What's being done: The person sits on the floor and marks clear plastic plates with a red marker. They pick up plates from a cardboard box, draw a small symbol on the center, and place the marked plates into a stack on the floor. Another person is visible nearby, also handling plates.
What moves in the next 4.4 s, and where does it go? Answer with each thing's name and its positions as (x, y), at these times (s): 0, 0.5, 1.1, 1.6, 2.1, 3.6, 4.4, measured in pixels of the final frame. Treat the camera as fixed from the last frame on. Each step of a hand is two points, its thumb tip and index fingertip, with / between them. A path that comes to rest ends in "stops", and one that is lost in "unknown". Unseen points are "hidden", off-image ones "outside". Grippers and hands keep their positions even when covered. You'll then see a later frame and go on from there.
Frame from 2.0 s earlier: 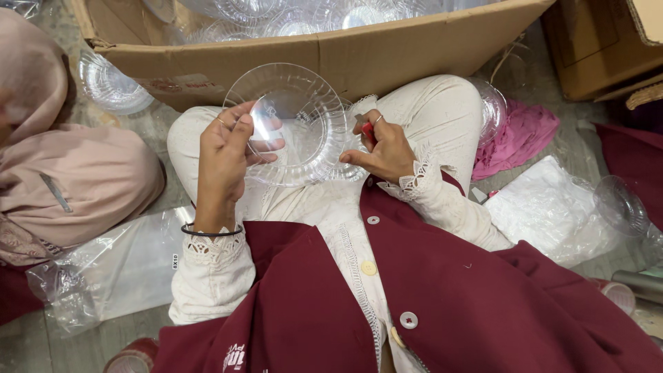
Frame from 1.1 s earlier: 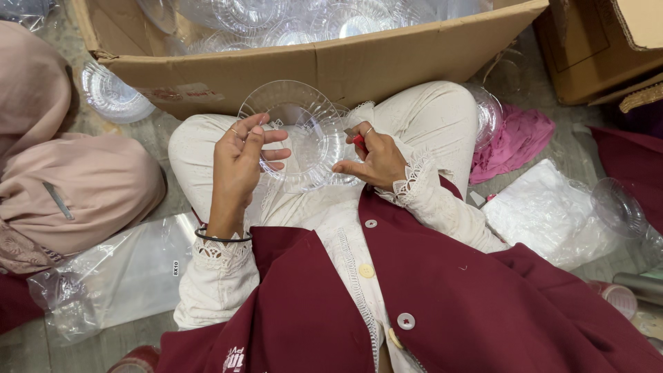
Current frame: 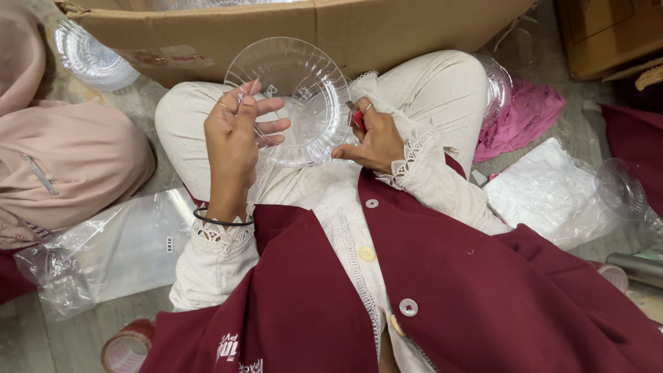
red-handled cutter: (357, 118) (332, 135) (443, 53) (419, 58) (321, 13) outside outside
clear plastic plate: (288, 100) (251, 96) (386, 73) hidden hidden hidden outside
small stack of clear plates: (333, 125) (333, 125) (333, 125) (342, 119) (165, 128) (114, 44) (101, 40)
left hand: (246, 96)/(254, 84) (214, 111)/(219, 95) (277, 82)/(282, 91) (335, 115)/(317, 96) (188, 157)/(158, 132) (112, 66)/(67, 56) (89, 69)/(64, 64)
right hand: (332, 155)/(359, 124) (315, 155)/(331, 130) (413, 66)/(419, 65) (394, 69)/(406, 45) (299, 30)/outside outside outside

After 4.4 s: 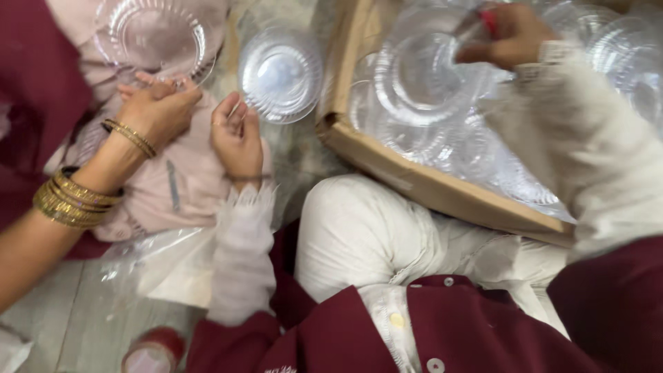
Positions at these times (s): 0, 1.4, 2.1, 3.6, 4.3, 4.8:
red-handled cutter: (487, 20) (633, 88) (631, 110) (649, 56) (626, 24) (634, 20)
stack of small clear plates: hidden (484, 12) outside (480, 12) outside outside
left hand: (255, 99)/(233, 80) outside outside (465, 4)/outside outside outside
right hand: (458, 65)/(457, 44) (576, 121)/(600, 88) (589, 131)/(650, 87) (614, 80)/(637, 65) (581, 60)/(609, 40) (578, 46)/(593, 41)

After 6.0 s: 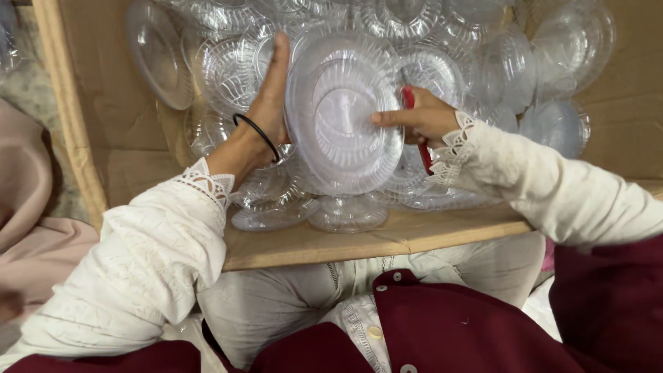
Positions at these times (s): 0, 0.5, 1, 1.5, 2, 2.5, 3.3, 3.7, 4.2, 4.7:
red-handled cutter: (410, 102) (427, 72) (369, 153) (339, 128) (363, 104) (361, 123) (577, 282) outside (613, 329) (544, 291)
stack of small clear plates: (344, 116) (312, 72) (270, 14) outside outside outside (311, 324) (387, 277) (390, 305) (390, 305)
stack of large clear plates: hidden hidden hidden hidden hidden hidden outside (630, 278) (558, 278) (322, 276)
right hand: (383, 113)/(392, 94) (385, 98)/(409, 89) (364, 171)/(359, 139) (351, 164)/(322, 101) (364, 148)/(353, 116) (360, 156)/(345, 123) outside outside/(659, 284) (583, 314)/(579, 277) (424, 324)/(428, 290)

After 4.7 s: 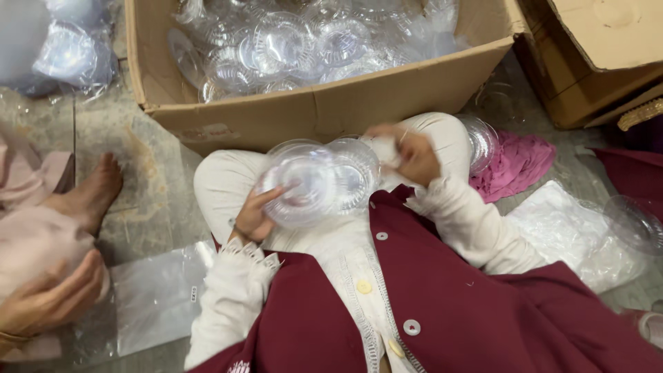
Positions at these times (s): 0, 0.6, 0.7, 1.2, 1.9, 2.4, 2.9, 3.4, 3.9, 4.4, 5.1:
red-handled cutter: (472, 141) (423, 140) (549, 124) (508, 162) (468, 141) (450, 150) (407, 148) (365, 155) (383, 136) (363, 158) (387, 159)
stack of large clear plates: (300, 184) (262, 175) (257, 174) (295, 162) (333, 165) (313, 173) (316, 173) (302, 184) (281, 199) (316, 183) (316, 183)
clear plastic plate: hidden (381, 131) (498, 94) (498, 102) (498, 102) hidden hidden hidden hidden hidden hidden
clear plastic plate: hidden hidden hidden hidden hidden (387, 124) (363, 132) (342, 139) (322, 145) (289, 141) (327, 174)
left hand: (277, 187)/(284, 166) (235, 188)/(244, 163) (234, 188)/(240, 162) (263, 172)/(276, 155) (314, 173)/(299, 146) (288, 181)/(291, 170) (275, 172)/(292, 162) (275, 183)/(277, 172) (267, 198)/(264, 184) (285, 169)/(283, 155) (292, 182)/(279, 155)
right hand: (371, 178)/(365, 143) (426, 137)/(422, 132) (531, 117)/(531, 117) (489, 146)/(493, 147) (442, 144)/(454, 132) (419, 153)/(424, 149) (373, 162)/(378, 138) (345, 165)/(352, 157) (362, 136)/(367, 137) (350, 156)/(350, 167) (363, 162)/(364, 171)

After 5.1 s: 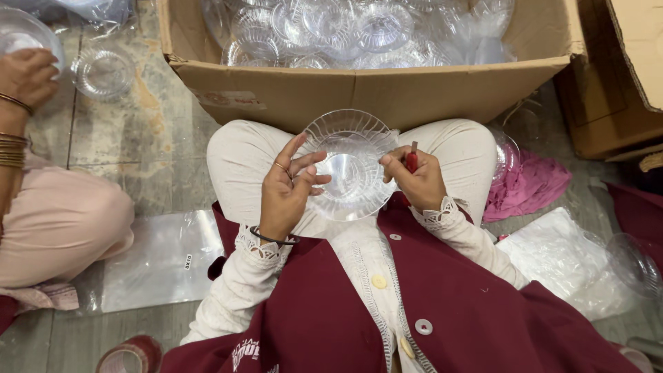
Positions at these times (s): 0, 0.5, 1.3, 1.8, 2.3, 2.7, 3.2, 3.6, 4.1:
red-handled cutter: (411, 161) (375, 167) (408, 137) (391, 152) (387, 155) (375, 160) (374, 154) (352, 174) (392, 128)
clear plastic plate: (347, 165) (315, 128) (315, 158) (322, 166) (314, 147) (309, 130) (308, 119) (289, 101) (332, 148)
left hand: (311, 168)/(302, 136) (305, 154)/(305, 137) (290, 166)/(301, 161) (292, 163)/(304, 160) (288, 155)/(299, 149) (284, 146)/(293, 138) (287, 143)/(293, 132) (280, 134)/(283, 119) (295, 124)/(309, 119)
right hand: (385, 159)/(384, 168) (360, 170)/(360, 163) (408, 145)/(399, 136) (382, 197)/(392, 154) (368, 191)/(385, 159) (356, 183)/(376, 162) (351, 174)/(369, 152) (338, 184)/(348, 170) (379, 134)/(379, 130)

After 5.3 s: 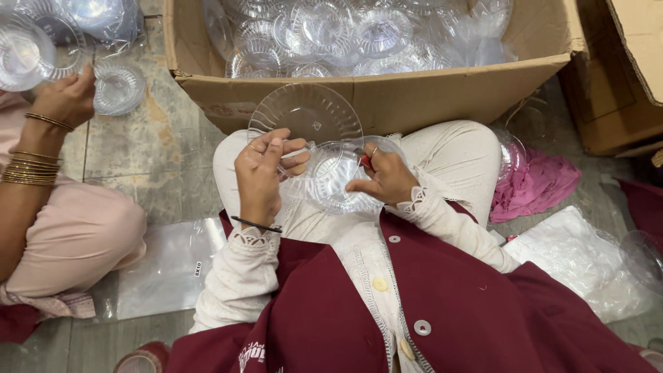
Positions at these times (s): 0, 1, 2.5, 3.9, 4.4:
red-handled cutter: (366, 161) (364, 137) (407, 140) (544, 160) (456, 151)
stack of small clear plates: (373, 171) (373, 171) (373, 171) (367, 173) (301, 176)
stack of large clear plates: (342, 178) (342, 178) (342, 178) (367, 173) (301, 177)
clear plastic plate: (306, 140) (288, 133) (259, 161) (496, 138) (414, 152)
left hand: (276, 140)/(285, 134) (262, 140)/(274, 130) (243, 172)/(224, 163) (377, 153)/(371, 149) (289, 174)/(277, 147)
right hand: (346, 186)/(367, 164) (357, 146)/(358, 126) (385, 152)/(403, 141) (519, 148)/(518, 148) (440, 154)/(444, 145)

